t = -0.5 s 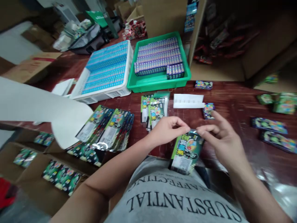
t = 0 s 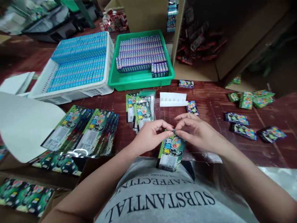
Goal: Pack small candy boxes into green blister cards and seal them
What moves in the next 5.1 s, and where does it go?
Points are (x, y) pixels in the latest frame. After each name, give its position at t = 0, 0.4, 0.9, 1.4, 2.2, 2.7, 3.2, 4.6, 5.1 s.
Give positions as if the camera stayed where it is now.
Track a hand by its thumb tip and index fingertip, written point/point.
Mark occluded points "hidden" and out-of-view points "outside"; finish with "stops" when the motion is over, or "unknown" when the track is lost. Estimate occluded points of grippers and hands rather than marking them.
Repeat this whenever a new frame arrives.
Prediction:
green blister card: (171, 152) (150, 153) (94, 138) (81, 131) stops
green blister card: (144, 113) (144, 113) (144, 113) (144, 113) (134, 124) (135, 129) (154, 135) (147, 134) (148, 134)
left hand: (174, 134)/(174, 131) (144, 137)/(144, 132) unknown
right hand: (179, 133)/(179, 132) (157, 135)/(151, 129) (98, 114)/(99, 113) (131, 96)/(130, 96) (115, 104)/(112, 98) (138, 117)/(137, 110) unknown

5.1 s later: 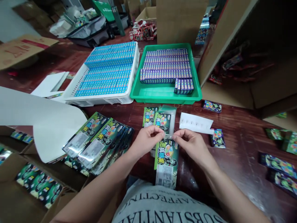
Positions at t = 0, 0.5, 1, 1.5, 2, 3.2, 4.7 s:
green blister card: (167, 163) (169, 163) (164, 150) stops
purple candy box: hidden hidden hidden hidden hidden (173, 78) (171, 88)
left hand: (165, 135)/(164, 136) (167, 140)/(168, 139) (161, 135)/(162, 138) (121, 78)/(122, 75) (127, 54)/(121, 50) unknown
right hand: (174, 137)/(174, 138) (179, 142)/(176, 142) (170, 95)/(169, 87) (171, 95)/(171, 87) (168, 95)/(168, 88) (170, 88)/(177, 76) (168, 89)/(168, 85)

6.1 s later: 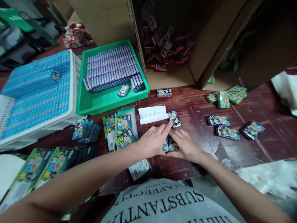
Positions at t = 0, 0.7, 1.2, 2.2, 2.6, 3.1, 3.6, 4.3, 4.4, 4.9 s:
green blister card: (135, 158) (135, 158) (135, 158) (135, 158) (135, 158) (134, 158) (143, 161) (152, 156) (153, 156) (156, 156)
blue candy box: (165, 145) (160, 140) (160, 140) (160, 140) (160, 140) (164, 141) (168, 156) hidden hidden hidden
purple candy box: (173, 144) (171, 140) (171, 140) (171, 140) (171, 140) (173, 143) (178, 157) (174, 152) (175, 151) hidden
red candy box: hidden (162, 61) (189, 108) (197, 146) (191, 141) (191, 141) (191, 141) (191, 141) (186, 147) (186, 155)
green candy box: hidden (210, 78) (207, 127) (214, 147) (205, 145) (200, 143) (200, 143) (200, 143) (195, 148) (196, 154)
left hand: (166, 154)/(172, 122) (171, 68)/(170, 63) (195, 101)/(188, 98) (185, 143)/(198, 133) (144, 160)/(164, 137) (137, 171)/(147, 147) (150, 174)/(150, 148) (161, 168)/(161, 143) (161, 167)/(161, 143) (164, 168)/(165, 143)
right hand: (168, 155)/(165, 132) (206, 83)/(205, 72) (207, 139)/(204, 115) (210, 158)/(211, 131) (197, 159)/(197, 128) (169, 152)/(166, 137) (173, 169)/(166, 153) (181, 167)/(170, 140) (187, 166)/(176, 136) (191, 164)/(179, 148)

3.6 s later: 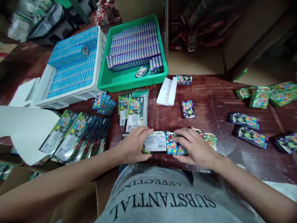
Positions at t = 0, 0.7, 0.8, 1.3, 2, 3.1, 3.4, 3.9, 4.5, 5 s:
green blister card: (146, 142) (156, 140) (157, 140) (160, 141) (162, 141) (169, 146) (163, 142) (162, 140) (163, 141) (164, 139)
purple candy box: (182, 146) (179, 140) (180, 139) hidden hidden hidden hidden hidden hidden hidden
red candy box: (197, 133) (197, 133) (193, 137) (191, 145) (189, 142) hidden hidden hidden hidden hidden
green candy box: (210, 141) (210, 141) (203, 141) (203, 147) (196, 144) hidden hidden hidden hidden hidden
left hand: (151, 154)/(155, 131) (162, 152)/(167, 129) (162, 151)/(167, 129) (165, 153)/(171, 130) (169, 152)/(174, 130) (171, 133)/(169, 119) (159, 120)/(161, 122) (156, 119)/(159, 120) (163, 117)/(163, 118) (163, 117)/(164, 119)
right hand: (174, 156)/(170, 140) (183, 156)/(177, 128) (189, 157)/(185, 125) (194, 157)/(185, 138) (187, 158)/(182, 131) (185, 132)/(190, 119) (175, 130)/(176, 118) (174, 123)/(175, 119) (173, 118)/(173, 119) (170, 89)/(168, 88)

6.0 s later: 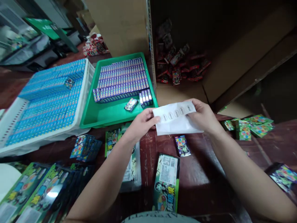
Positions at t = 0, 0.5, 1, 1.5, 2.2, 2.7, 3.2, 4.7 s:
green blister card: (167, 183) (167, 183) (167, 183) (167, 183) (167, 183) (167, 183) (167, 183) (164, 195)
white sticker sheet: (178, 118) (185, 132) (171, 126) (168, 132) (167, 141) (169, 143) (165, 140) (161, 128)
left hand: (162, 120)/(162, 114) (163, 138)/(159, 117) (153, 122)/(153, 112) (153, 121)/(154, 107) (155, 121)/(154, 119) (156, 123)/(155, 126) (156, 124)/(156, 125) (168, 185)/(175, 165)
right hand: (180, 113)/(179, 108) (190, 124)/(191, 122) (182, 124)/(183, 116) (183, 122)/(184, 122) (177, 126)/(178, 124) (181, 124)/(181, 130) (181, 118)/(178, 108) (189, 177)/(195, 149)

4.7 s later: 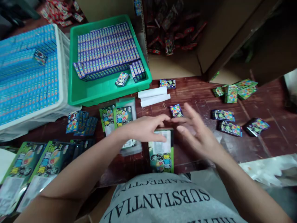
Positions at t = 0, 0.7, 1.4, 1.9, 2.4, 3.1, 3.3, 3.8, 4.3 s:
green blister card: (161, 151) (149, 133) (121, 158) (11, 210) (1, 191) stops
green blister card: (125, 124) (125, 124) (125, 124) (125, 124) (125, 124) (118, 143) (124, 141) (98, 182) (133, 149)
left hand: (164, 140)/(170, 124) (128, 134)/(119, 127) (104, 178)/(97, 175) outside outside (134, 135)/(120, 120) (130, 131)/(126, 120) (129, 167)/(131, 142) (136, 136)/(134, 131)
right hand: (182, 130)/(187, 104) (178, 122)/(182, 118) (133, 133)/(144, 110) outside (79, 160)/(74, 132) (132, 132)/(128, 128) (127, 116)/(125, 111) (129, 156)/(133, 159) (144, 133)/(147, 134)

